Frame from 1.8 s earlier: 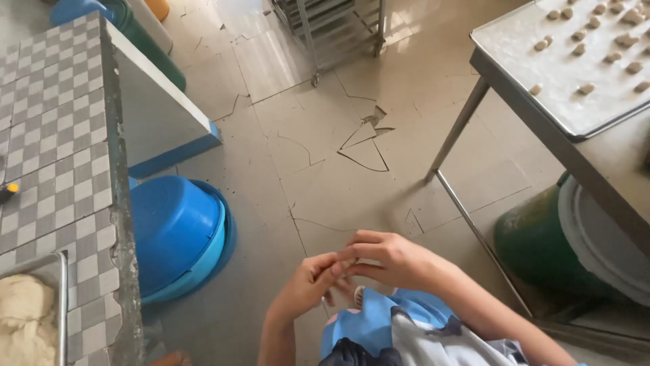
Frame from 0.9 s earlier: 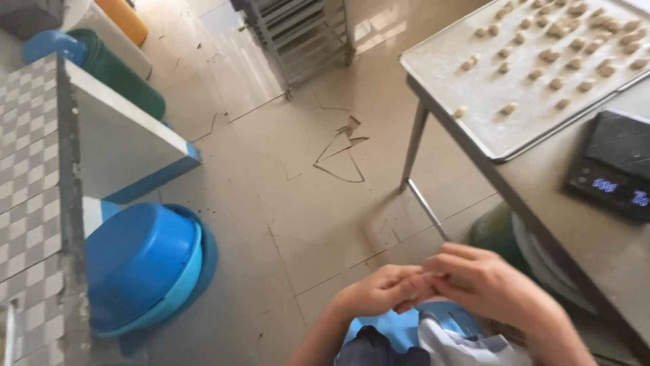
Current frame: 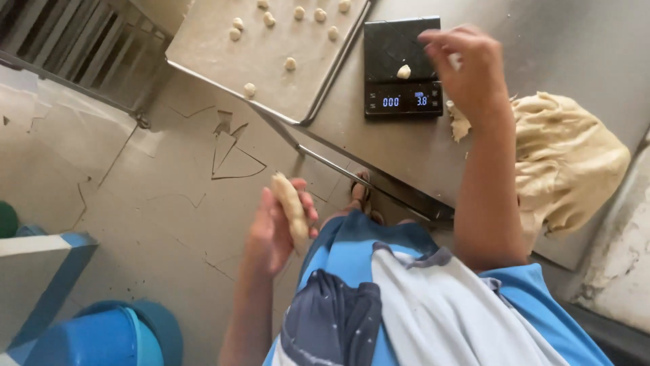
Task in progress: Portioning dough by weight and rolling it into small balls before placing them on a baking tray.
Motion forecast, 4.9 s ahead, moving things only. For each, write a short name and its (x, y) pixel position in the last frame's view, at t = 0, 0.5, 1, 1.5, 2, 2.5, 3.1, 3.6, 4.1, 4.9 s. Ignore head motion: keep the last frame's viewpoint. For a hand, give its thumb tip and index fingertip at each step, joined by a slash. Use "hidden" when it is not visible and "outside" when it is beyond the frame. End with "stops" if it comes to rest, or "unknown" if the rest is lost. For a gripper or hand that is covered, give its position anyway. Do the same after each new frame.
dough strip: (291, 208) (223, 195) (149, 130) (171, 142) (193, 154) (218, 180) (259, 133) (233, 128) (206, 123) (232, 130)
small dough ball: hidden hidden hidden hidden (440, 31) (271, 36) stops
left hand: (260, 194)/(294, 188) (204, 183)/(228, 176) (132, 134)/(161, 115) (167, 132)/(199, 151) (209, 129)/(218, 110) (203, 169)/(237, 149) (252, 129)/(279, 131) (273, 121)/(286, 141) (183, 100)/(215, 87) (216, 114)/(249, 122)
right hand: (445, 46)/(436, 34) (398, 84)/(396, 71) (225, 47)/(208, 2) (181, 141)/(169, 131) (413, 40)/(437, 23) (431, 55)/(427, 45) (280, 77)/(270, 35) (291, 118)/(282, 111) (447, 45)/(450, 21) (278, 10)/(293, 6)

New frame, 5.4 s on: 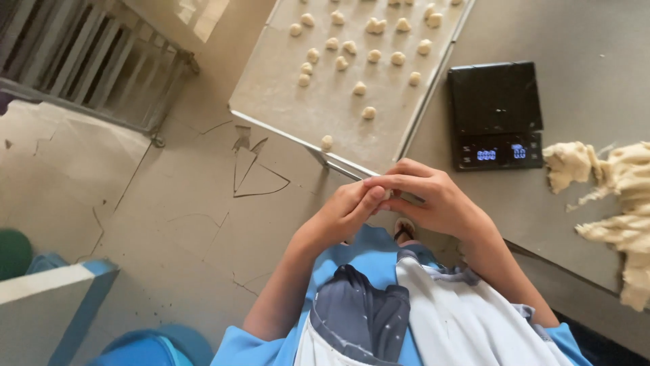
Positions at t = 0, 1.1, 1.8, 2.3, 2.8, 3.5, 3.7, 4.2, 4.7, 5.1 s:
dough strip: (384, 193) (245, 287) (341, 192) (369, 197) (314, 228) (328, 229) (362, 206) (422, 255) (326, 258) (249, 260)
small dough ball: hidden hidden hidden (518, 136) (386, 92) stops
small dough ball: hidden hidden hidden hidden hidden hidden hidden (451, 153) (492, 91) (482, 91)
left hand: (379, 188)/(388, 200) (219, 266)/(263, 298) (350, 192)/(361, 184) (361, 189)/(374, 200) (292, 218)/(318, 238) (318, 225)/(340, 217) (357, 208)/(371, 213) (422, 252)/(428, 259) (249, 202)/(274, 237) (229, 258)/(241, 247)
right hand: (381, 204)/(370, 184) (528, 111)/(516, 90) (373, 187)/(367, 180) (525, 142)/(527, 130) (591, 85)/(586, 78) (418, 118)/(426, 109) (373, 215)/(357, 184) (455, 162)/(460, 159) (574, 104)/(584, 83) (482, 102)/(484, 91)

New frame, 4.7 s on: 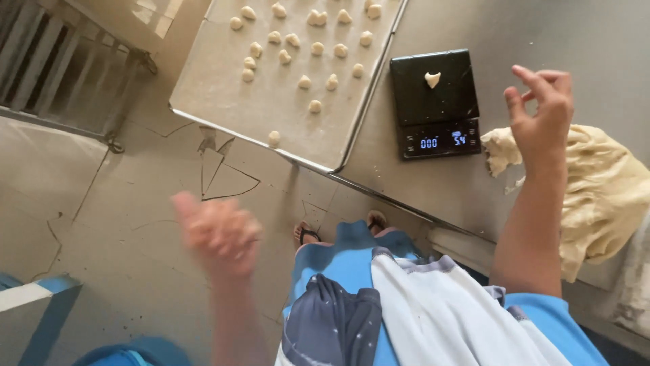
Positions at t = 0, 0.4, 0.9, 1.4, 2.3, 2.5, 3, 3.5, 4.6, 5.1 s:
dough strip: (270, 256) (188, 265) (283, 223) (247, 256) (151, 342) (204, 297) (255, 235) (237, 238) (248, 292) (175, 246)
small dough ball: (433, 79) (426, 81) (276, 89) stops
small dough ball: hidden hidden hidden hidden (431, 93) (430, 92) (336, 126) (291, 119) stops
left hand: (181, 202)/(208, 237) (164, 264)/(177, 251) (285, 216)/(296, 205) (296, 228)/(321, 209) (105, 353)/(174, 336) (160, 319)/(194, 290) (266, 242)/(264, 216) (220, 262)/(191, 198) (195, 299)/(150, 259) (164, 233)/(148, 209)
right hand: (506, 89)/(513, 68) (424, 91)/(425, 80) (298, 163)/(272, 126) (305, 233)/(295, 224) (493, 69)/(487, 56) (430, 95)/(429, 82) (296, 125)/(308, 132) (241, 241)/(217, 176) (287, 306)/(253, 246) (182, 256)/(179, 232)

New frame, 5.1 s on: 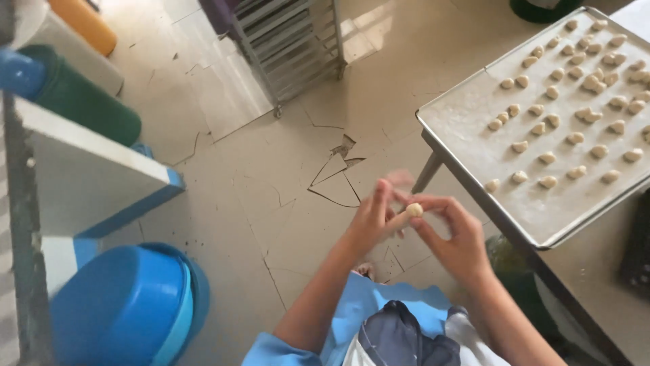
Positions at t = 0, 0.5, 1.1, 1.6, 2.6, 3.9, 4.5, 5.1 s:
dough strip: (404, 216) (422, 200) (371, 135) (443, 160) (387, 163) (394, 151) (391, 162) (387, 175)
left hand: (410, 201)/(395, 175) (422, 196)/(420, 213) (377, 131)/(400, 135) (439, 157)/(437, 177) (382, 160)/(396, 173) (389, 147)/(401, 164) (400, 171)/(414, 191) (395, 162)/(378, 185)
right hand: (407, 227)/(419, 207) (422, 211)/(421, 187) (636, 154)/(630, 145) (444, 169)/(452, 133) (441, 138)/(485, 100) (454, 120)/(491, 94) (396, 184)/(395, 171) (507, 170)/(505, 166)

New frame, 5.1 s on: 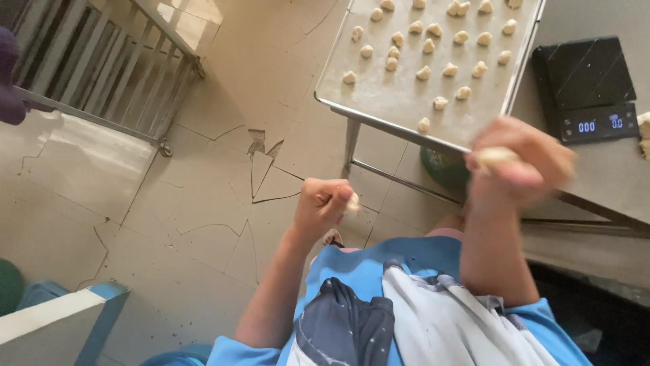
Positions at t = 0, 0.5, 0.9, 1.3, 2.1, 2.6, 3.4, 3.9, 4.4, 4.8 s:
dough strip: (350, 202) (395, 166) (402, 172) (409, 177) (428, 172) (439, 169) (460, 177) (472, 181) (515, 166) (503, 172)
small dough ball: (495, 158) (375, 81) stops
small dough ball: hidden hidden hidden (530, 172) (405, 95) stops
small dough ball: hidden hidden hidden hidden hidden (557, 176) (480, 120) stops
left hand: (353, 189)/(346, 213) (394, 170)/(401, 184) (426, 176)/(440, 183) (411, 178)/(403, 195) (435, 171)/(428, 190) (439, 155)/(437, 191) (506, 182)/(491, 201) (483, 155)/(463, 193) (513, 164)/(518, 156) (518, 184)/(509, 193)
right hand: (485, 157)/(464, 138) (396, 173)/(383, 156) (433, 172)/(426, 164) (574, 155)/(538, 137) (453, 170)/(448, 159) (584, 169)/(549, 160) (563, 130)/(584, 117) (517, 110)/(520, 92) (647, 76)/outside outside

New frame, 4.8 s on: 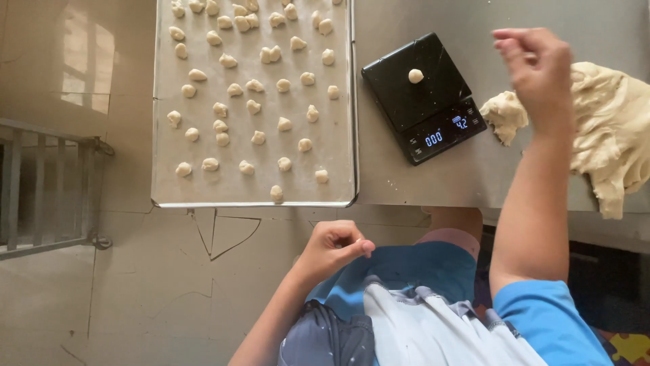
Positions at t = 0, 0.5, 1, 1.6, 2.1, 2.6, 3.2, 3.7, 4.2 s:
dough strip: (348, 239) (336, 250) hidden hidden hidden hidden hidden hidden hidden
small dough ball: (415, 75) (396, 130) hidden hidden hidden hidden hidden hidden hidden
dough chunk: (504, 115) (504, 115) (499, 111) (355, 284) (531, 326) (536, 331) (544, 340) (318, 351) (221, 352)
left hand: (371, 242)/(366, 253) (340, 257)/(343, 241) (310, 260)/(318, 247) (356, 245)/(390, 262) (534, 300)/(505, 315) outside (507, 329)/(509, 233) outside/(284, 309) outside/(167, 311)
right hand: (501, 42)/(494, 36) (388, 125)/(391, 128) (500, 124)/(508, 101) (342, 312)/(356, 277) (590, 244)/(588, 257) outside (604, 346)/(558, 225) (348, 293)/(314, 230) (233, 305)/(206, 236)

